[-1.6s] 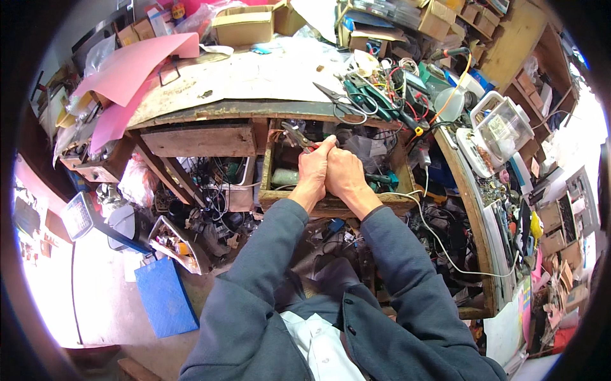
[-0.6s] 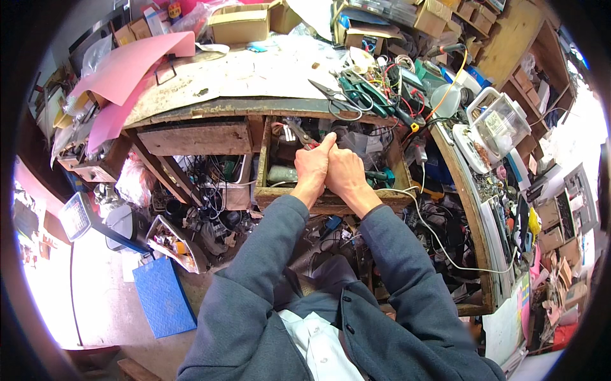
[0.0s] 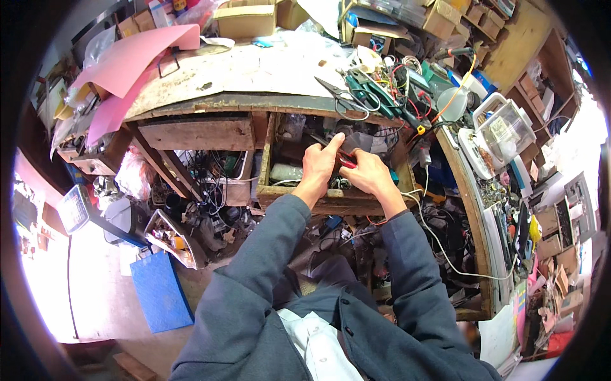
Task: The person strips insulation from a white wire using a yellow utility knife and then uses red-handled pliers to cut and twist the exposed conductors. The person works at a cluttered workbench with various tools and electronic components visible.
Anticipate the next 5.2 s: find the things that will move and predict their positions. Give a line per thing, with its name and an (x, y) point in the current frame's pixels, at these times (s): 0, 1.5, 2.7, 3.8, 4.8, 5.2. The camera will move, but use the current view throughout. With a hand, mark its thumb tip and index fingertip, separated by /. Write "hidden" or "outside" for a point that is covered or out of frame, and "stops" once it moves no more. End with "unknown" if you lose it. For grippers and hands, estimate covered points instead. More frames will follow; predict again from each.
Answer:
red-handled pliers: (342, 157) (352, 154) (351, 157) (345, 135) (344, 141) (344, 152)
small white plug insert with metal prongs and wire stubs: hidden (302, 134) (306, 140) (326, 158) (325, 153) (307, 134)
left hand: (340, 138)/(338, 153) (304, 145)/(298, 128) (303, 146)/(303, 138) (317, 166)/(324, 157) (315, 156)/(319, 152) (300, 139)/(302, 138)
right hand: (344, 168)/(356, 162) (352, 168)/(362, 148) (350, 172)/(357, 150) (328, 158)/(334, 148) (326, 151)/(334, 145) (330, 167)/(346, 151)

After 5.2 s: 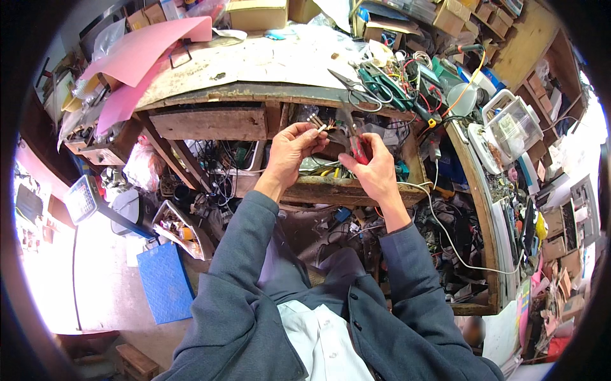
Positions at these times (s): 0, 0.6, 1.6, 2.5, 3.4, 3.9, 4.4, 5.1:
red-handled pliers: (356, 143) (349, 160) (344, 163) (353, 172) (349, 176) (350, 174) (345, 179) (342, 177)
small white plug insert with metal prongs and wire stubs: (320, 125) (311, 120) (313, 127) (327, 138) (332, 139) (334, 136) (320, 141) (317, 142)
left hand: (313, 129)/(315, 128) (306, 126)/(308, 125) (310, 132)/(307, 132) (320, 145)/(322, 141) (325, 150)/(326, 145) (323, 150)/(326, 139) (320, 138)/(320, 136) (312, 134)/(315, 135)
right hand: (343, 157)/(358, 142) (351, 179)/(363, 160) (346, 181)/(359, 163) (347, 188)/(361, 176) (342, 191)/(352, 193) (343, 189)/(348, 188) (346, 190)/(352, 184) (340, 193)/(349, 191)

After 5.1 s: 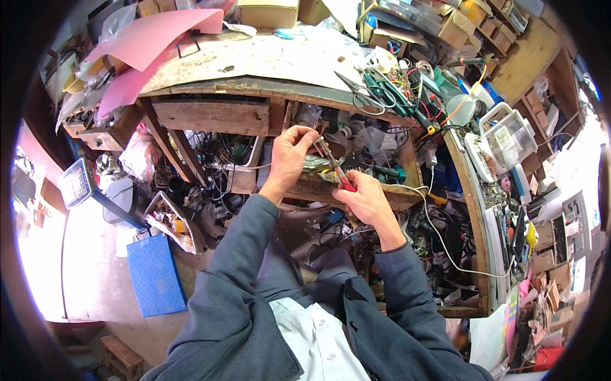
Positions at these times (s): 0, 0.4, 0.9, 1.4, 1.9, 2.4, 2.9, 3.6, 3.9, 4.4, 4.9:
red-handled pliers: (342, 176) (342, 176) (340, 171) (340, 169) (346, 152) (334, 145) (348, 137) (349, 142) (352, 142) (363, 153) (366, 158)
small white plug insert with metal prongs and wire stubs: (319, 141) (321, 142) (321, 142) (321, 142) (318, 135) (311, 128) (315, 132) (323, 130) (320, 130) (315, 129) (319, 132)
left hand: (315, 132)/(317, 134) (318, 134)/(319, 136) (317, 136)/(316, 135) (318, 135)/(318, 135) (315, 128)/(314, 129) (306, 123)/(307, 123) (309, 123)/(309, 124) (318, 128)/(319, 125) (315, 129)/(315, 125) (311, 128)/(311, 124) (315, 130)/(317, 127)
right hand: (339, 192)/(347, 190) (335, 191)/(342, 192) (332, 186)/(339, 185) (336, 186)/(338, 184) (338, 169)/(341, 170) (331, 154)/(337, 156) (342, 149)/(351, 144) (343, 155)/(351, 143) (346, 154)/(354, 144) (365, 160)/(370, 147) (341, 160)/(337, 156)

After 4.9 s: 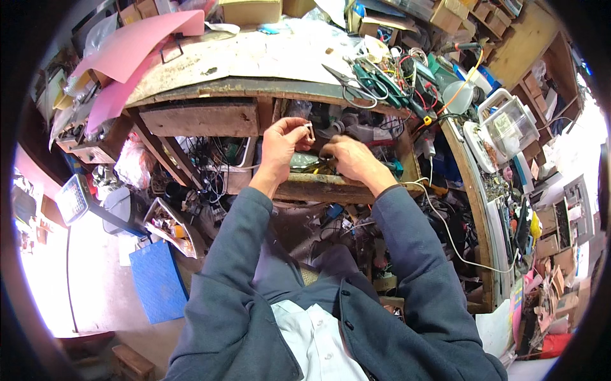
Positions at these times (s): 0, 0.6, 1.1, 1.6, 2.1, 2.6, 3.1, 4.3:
red-handled pliers: (359, 156) (364, 169) stops
small white plug insert with metal prongs and wire stubs: (309, 130) (317, 130) (319, 125) (325, 133) (322, 137) (346, 127) (344, 141) (333, 152)
bare metal needle-nose pliers: (323, 163) (337, 128) (330, 147) (316, 143) (308, 137) (306, 144) (322, 171) (313, 177)
left hand: (306, 128)/(307, 125) (312, 130)/(313, 124) (311, 126)/(313, 121) (325, 146)/(328, 134) (312, 142)/(320, 131) (306, 143)/(316, 136) (322, 184)/(321, 181) (310, 185)/(308, 178)
right hand: (335, 157)/(331, 153) (356, 116)/(358, 112) (343, 118)/(344, 121) (326, 117)/(328, 118) (325, 131)/(325, 130) (351, 123)/(350, 123) (346, 134)/(344, 133) (337, 149)/(334, 147)

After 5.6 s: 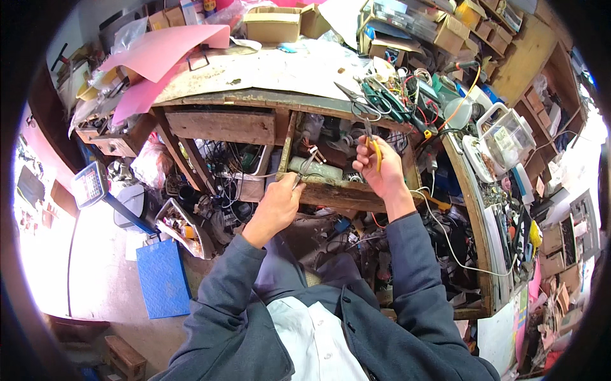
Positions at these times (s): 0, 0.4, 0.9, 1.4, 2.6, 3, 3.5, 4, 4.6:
small white plug insert with metal prongs and wire stubs: (314, 152) (318, 156) (321, 159) (324, 159) (331, 152) (336, 160) (335, 170) (319, 159) (335, 176)
bare metal needle-nose pliers: (300, 173) (301, 176) (304, 176) (305, 173) (310, 165) (312, 171) (310, 179) (297, 176) (316, 194)
yellow-handled cutters: (374, 149) (351, 172) (343, 175) (343, 182) (345, 165) (352, 170) (350, 178) (354, 183) (345, 184)
left hand: (303, 185)/(296, 185) (298, 189)/(294, 184) (293, 190)/(294, 184) (291, 188)/(291, 184) (294, 177)/(294, 174) (297, 185)/(300, 173) (301, 187)/(294, 183) (304, 184)/(292, 187) (326, 213)/(311, 222)
right hand: (370, 137)/(359, 140) (344, 185)/(338, 182) (337, 176)/(345, 179) (337, 173)/(336, 186) (337, 167)/(343, 176) (346, 174)/(357, 178) (345, 182)/(358, 186) (351, 175)/(351, 188) (344, 190)/(346, 190)

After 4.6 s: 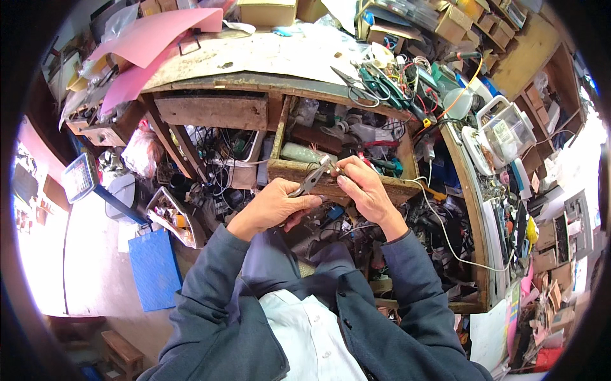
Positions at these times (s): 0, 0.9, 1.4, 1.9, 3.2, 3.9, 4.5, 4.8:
small white plug insert with metal prongs and wire stubs: (329, 164) (327, 180) (335, 172) (328, 172) (323, 176) (318, 180) (314, 183) (374, 162)
bare metal needle-nose pliers: (309, 183) (312, 201) (307, 186) (304, 185) (311, 197) (305, 201) (301, 203) (270, 205)
yellow-handled cutters: (341, 172) (341, 189) (344, 184) (335, 185) (332, 187) (326, 196) (322, 196) (380, 174)
left hand: (320, 203)/(304, 212) (317, 222)/(306, 230) (284, 202)/(290, 170) (282, 204)/(285, 170) (314, 208)/(306, 211) (310, 211)/(306, 214) (302, 218)/(297, 219) (279, 213)/(273, 217)
right hand: (340, 179)/(341, 179) (336, 196)/(344, 200) (341, 189)/(353, 197) (329, 190)/(339, 198) (328, 195)/(335, 199) (320, 201)/(326, 214) (334, 193)/(338, 202) (375, 175)/(377, 180)

